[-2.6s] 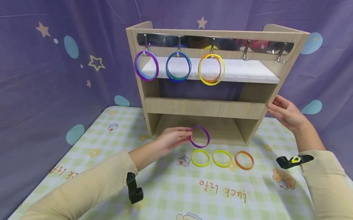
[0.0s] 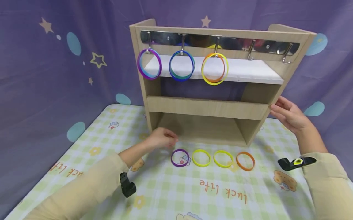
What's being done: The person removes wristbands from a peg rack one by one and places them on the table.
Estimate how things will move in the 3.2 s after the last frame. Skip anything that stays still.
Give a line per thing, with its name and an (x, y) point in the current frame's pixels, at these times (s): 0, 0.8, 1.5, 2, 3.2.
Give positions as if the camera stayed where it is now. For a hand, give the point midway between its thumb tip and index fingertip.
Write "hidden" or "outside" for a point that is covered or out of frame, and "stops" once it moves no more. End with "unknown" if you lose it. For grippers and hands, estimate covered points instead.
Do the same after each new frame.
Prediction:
left hand: (173, 140) (197, 96) (206, 85) (205, 82) (203, 78)

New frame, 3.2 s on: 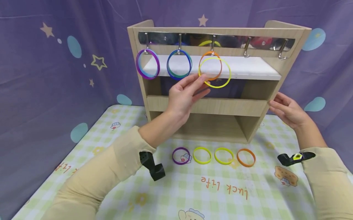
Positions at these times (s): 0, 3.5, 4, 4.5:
yellow wristband: (215, 72) (160, 153) stops
left hand: (200, 76) (171, 122) (190, 102) (199, 81)

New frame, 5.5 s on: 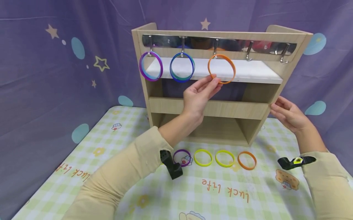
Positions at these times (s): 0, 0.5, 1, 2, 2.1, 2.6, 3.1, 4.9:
orange wristband: (222, 69) (229, 69) (238, 98) (244, 158) (246, 170) (253, 181) stops
left hand: (213, 78) (215, 73) (224, 96) (232, 153) (235, 165) (242, 176) (243, 178) (185, 109)

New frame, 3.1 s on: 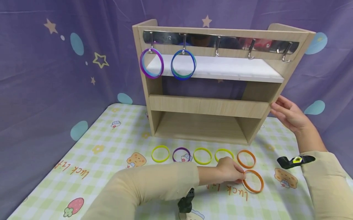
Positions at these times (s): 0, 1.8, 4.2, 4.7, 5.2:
dark blue wristband: (183, 65) (183, 65) (204, 102) (208, 119) (212, 147)
left hand: (242, 177) (186, 107) (190, 100) (194, 116) (200, 141)

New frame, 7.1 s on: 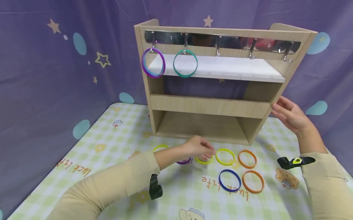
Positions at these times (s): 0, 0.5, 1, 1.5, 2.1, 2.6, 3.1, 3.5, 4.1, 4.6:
green wristband: (185, 64) (185, 64) (185, 64) (184, 64) (186, 64) (190, 60) (200, 87) (205, 105) (208, 124) (209, 142)
left hand: (211, 153) (198, 111) (182, 83) (173, 72) (177, 72) (177, 69) (184, 87) (191, 104) (195, 121) (198, 138)

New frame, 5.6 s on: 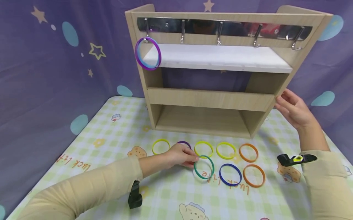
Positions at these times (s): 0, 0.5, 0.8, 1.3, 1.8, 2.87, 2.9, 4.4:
purple wristband: (148, 53) (148, 53) (148, 53) (148, 53) (148, 53) (149, 54) (149, 54) (153, 68)
left hand: (195, 160) (198, 164) (198, 164) (190, 150) (175, 117) (141, 69) (141, 68) (138, 67)

